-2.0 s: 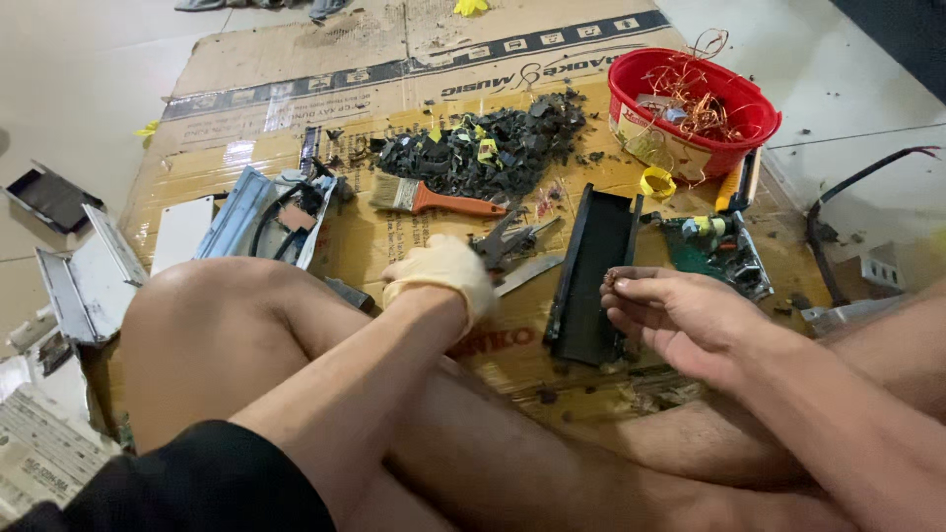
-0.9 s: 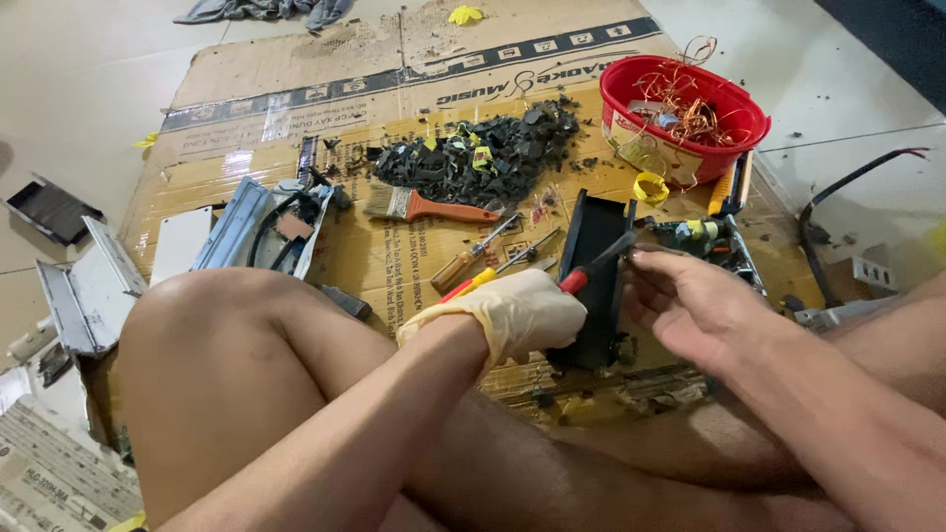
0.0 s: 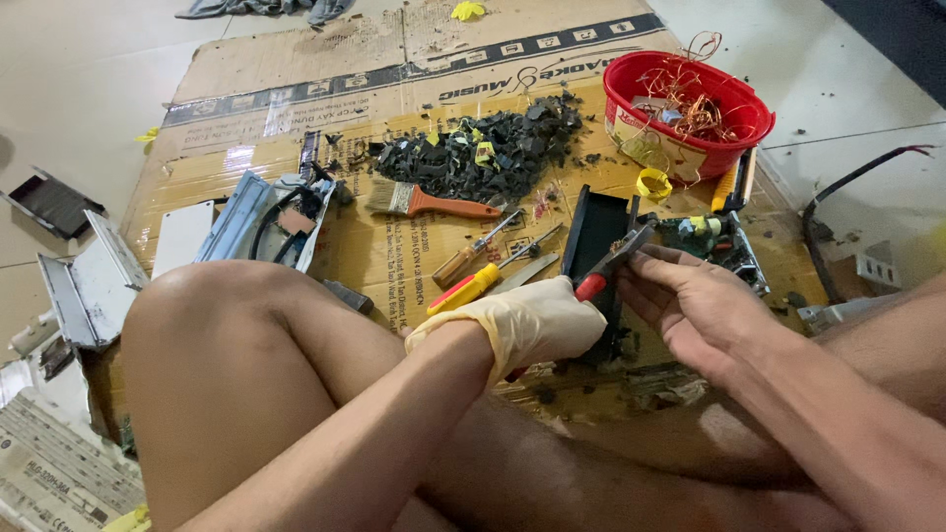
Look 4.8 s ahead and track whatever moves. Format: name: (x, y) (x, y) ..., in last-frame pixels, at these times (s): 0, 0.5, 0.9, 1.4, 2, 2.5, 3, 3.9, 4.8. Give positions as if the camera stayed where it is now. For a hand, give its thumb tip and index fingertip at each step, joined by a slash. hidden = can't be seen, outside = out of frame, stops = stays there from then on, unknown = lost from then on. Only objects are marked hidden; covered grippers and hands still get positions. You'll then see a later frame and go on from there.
red and black handled pliers: (591, 287) (592, 290) (588, 287) (605, 257) (621, 275) (631, 275) (608, 278) (571, 282) (493, 246)
small copper wire coil: (625, 253) (619, 251) (609, 244) (608, 212) (614, 228) (631, 221) (599, 230) (622, 272) (611, 263)
left hand: (594, 323)/(575, 322) (605, 324)/(571, 330) (604, 310)/(573, 323) (637, 312)/(624, 321) (643, 302)/(618, 327) (643, 303)/(623, 323) (632, 296)/(610, 325) (543, 301)/(543, 281) (497, 271)/(464, 250)
right hand: (626, 254)/(632, 247) (628, 260)/(632, 250) (626, 252)/(620, 245) (543, 387)/(512, 337) (570, 377)/(568, 375) (552, 367)/(533, 307) (569, 371)/(567, 382) (628, 254)/(624, 279) (626, 253)/(612, 265)

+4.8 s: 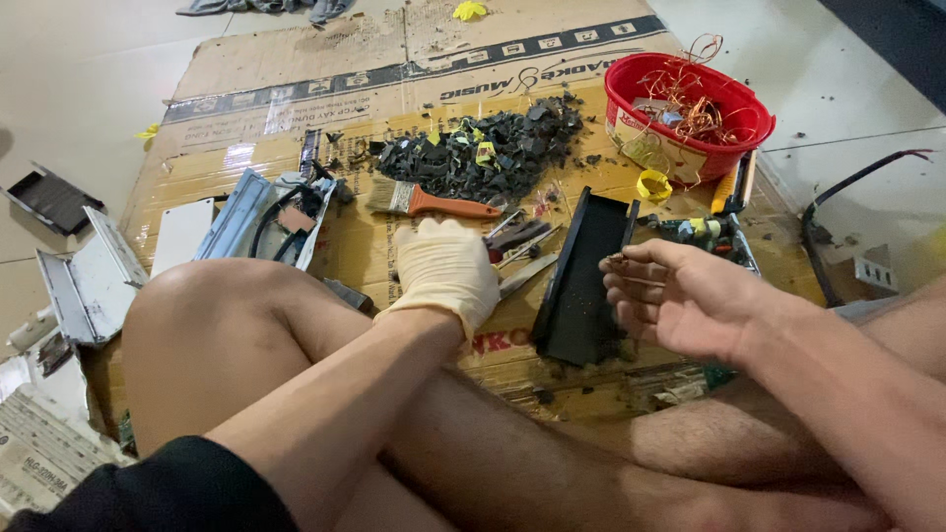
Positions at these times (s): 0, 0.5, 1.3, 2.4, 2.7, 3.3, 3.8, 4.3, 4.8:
red and black handled pliers: (494, 245) (475, 254) (475, 254) (494, 267) (499, 268) (532, 238) (553, 261) (569, 272) (588, 285)
small copper wire coil: (610, 263) (593, 270) (582, 288) (603, 261) (607, 267) (614, 259) (612, 258) (612, 250) (621, 255)
left hand: (497, 270)/(464, 249) (572, 279)/(592, 263) (574, 299)/(584, 297) (500, 293)/(476, 265) (495, 322)/(471, 260) (509, 269)/(490, 267) (538, 275)/(517, 279) (572, 287)/(552, 300) (591, 297)/(568, 311)
right hand: (626, 254)/(612, 265) (606, 270)/(600, 276) (588, 291)/(587, 284) (615, 250)/(610, 251) (614, 263)/(626, 256) (621, 257)/(623, 247) stops

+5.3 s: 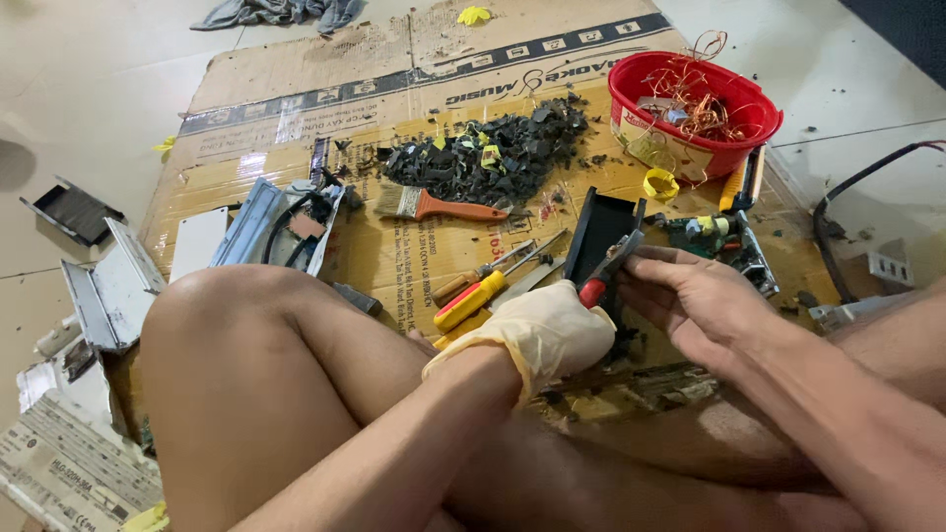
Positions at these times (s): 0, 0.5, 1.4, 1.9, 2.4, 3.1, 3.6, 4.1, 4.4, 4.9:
red and black handled pliers: (593, 293) (598, 291) (599, 279) (609, 273) (608, 280) (590, 274) (583, 293) (521, 260) (547, 247) (527, 275)
small copper wire coil: (618, 253) (617, 253) (597, 230) (612, 222) (606, 232) (616, 228) (624, 282) (651, 260) (634, 291) (646, 300)
black rectangular casing tray: (597, 272) (597, 272) (597, 272) (597, 272) (597, 272) (597, 272) (597, 272) (592, 284) (602, 279) (637, 327)
left hand: (602, 309)/(578, 320) (615, 312)/(585, 323) (626, 297)/(609, 330) (625, 294)/(612, 315) (634, 334)/(619, 338) (602, 298)/(576, 304) (557, 311)/(557, 296) (508, 287)/(492, 270) (564, 268)/(537, 255) (606, 323)/(606, 325)
right hand: (629, 263)/(627, 250) (623, 260)/(624, 248) (537, 370)/(519, 354) (556, 359)/(541, 349) (564, 366)/(572, 367) (611, 353)/(577, 368) (630, 276)/(625, 282) (660, 253)/(640, 272) (644, 287)/(640, 294) (653, 292)/(651, 302)

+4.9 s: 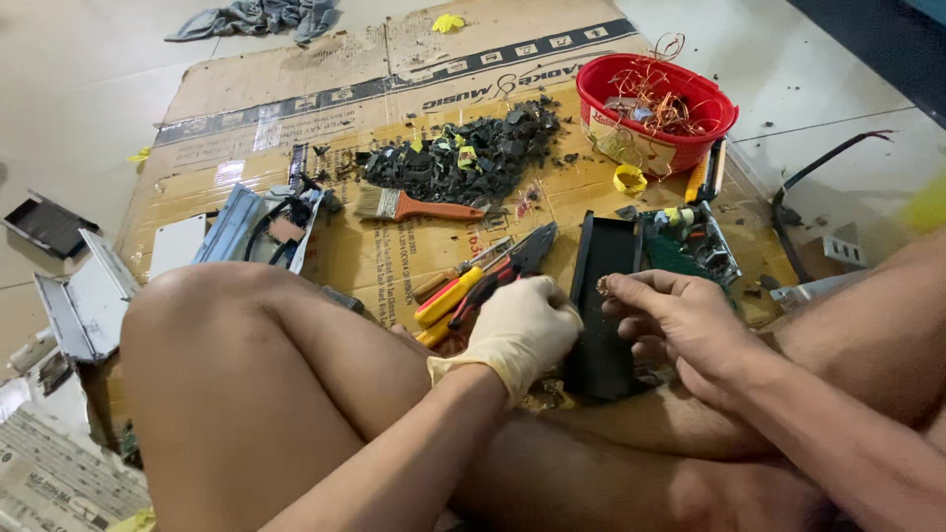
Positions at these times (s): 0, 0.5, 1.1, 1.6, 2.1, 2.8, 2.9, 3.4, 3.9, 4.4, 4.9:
small copper wire coil: (605, 287) (600, 306) (599, 297) (595, 292) (595, 292) (591, 290) (584, 293) (600, 291) (595, 319) (599, 316) (565, 321)
black rectangular casing tray: (603, 306) (603, 306) (603, 306) (603, 306) (603, 306) (603, 306) (603, 306) (596, 326) (611, 352) (610, 345) (576, 327)
left hand: (569, 311)/(571, 314) (595, 310)/(597, 305) (587, 304)/(597, 307) (583, 312)/(589, 311) (583, 307)/(586, 309) (576, 302)/(591, 305) (574, 307)/(589, 304) (576, 337)/(553, 338) (572, 352)/(559, 360) (586, 351)/(579, 364) (571, 386)/(528, 361)
right hand: (610, 279)/(610, 289) (604, 314)/(600, 306) (605, 298)/(596, 304) (598, 295)/(591, 295) (606, 291)/(599, 290) (603, 290)/(600, 289) (595, 294)/(597, 288) (614, 295)/(609, 292) (607, 320)/(603, 317) (617, 316)/(608, 314) (582, 323)/(573, 318)

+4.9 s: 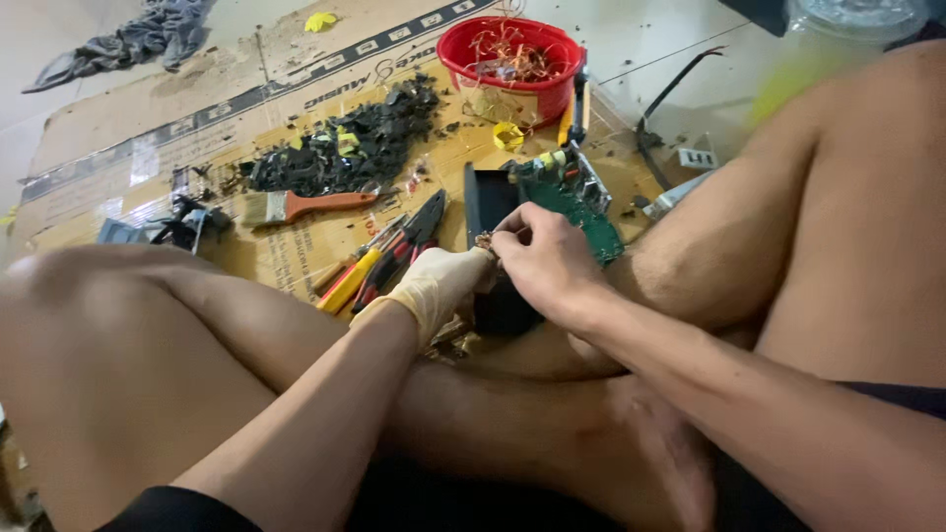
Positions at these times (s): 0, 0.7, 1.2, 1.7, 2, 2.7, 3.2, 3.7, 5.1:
small copper wire coil: (485, 241) (523, 239) (527, 234) (528, 236) (528, 238) (534, 228) (543, 233) (534, 223) (530, 224)
black rectangular casing tray: (501, 251) (520, 248) stops
left hand: (504, 310)/(465, 298) (519, 243)/(525, 232) (524, 243)/(526, 235) (524, 239)/(526, 234) (508, 257)/(534, 258) (516, 229)/(530, 236) (530, 234)/(531, 238) (519, 233)/(526, 234) (533, 228)/(526, 217)
right hand: (500, 238)/(494, 239) (527, 240)/(524, 235) (536, 231)/(532, 228) (530, 245)/(528, 233) (527, 247)/(530, 237) (531, 233)/(535, 225) (551, 230)/(546, 228) (539, 222)/(541, 217) (533, 231)/(536, 219)

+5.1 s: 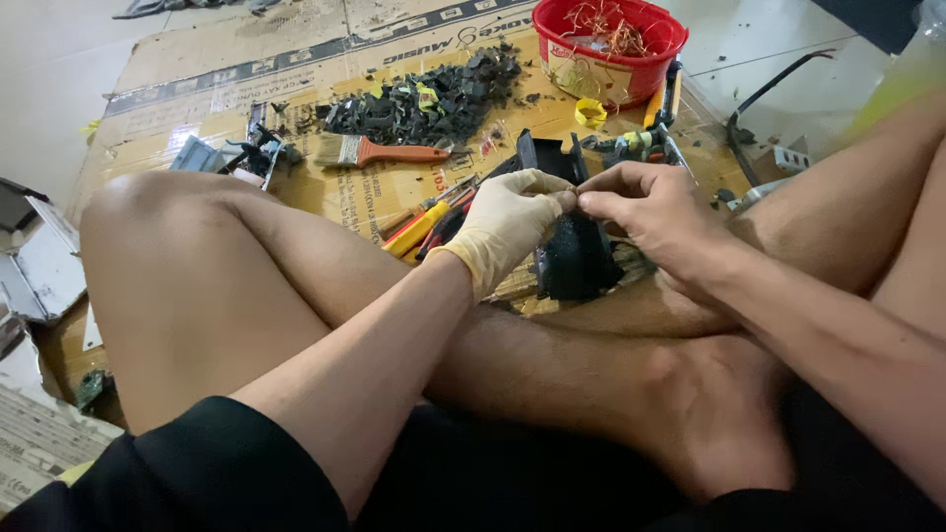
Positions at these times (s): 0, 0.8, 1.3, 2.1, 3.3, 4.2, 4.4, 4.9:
left hand: (577, 199)/(570, 187) (562, 217)/(582, 207) (575, 207)/(587, 205) (568, 193)/(571, 189) (569, 205)/(577, 204) (572, 186)/(578, 183) (568, 186)/(574, 179) (579, 196)/(572, 183)
right hand: (580, 199)/(583, 188) (597, 202)/(592, 196) (595, 188)/(587, 186) (582, 195)/(580, 178) (580, 199)/(582, 197) (588, 180)/(592, 187) (584, 188)/(587, 192) (575, 198)/(579, 199)

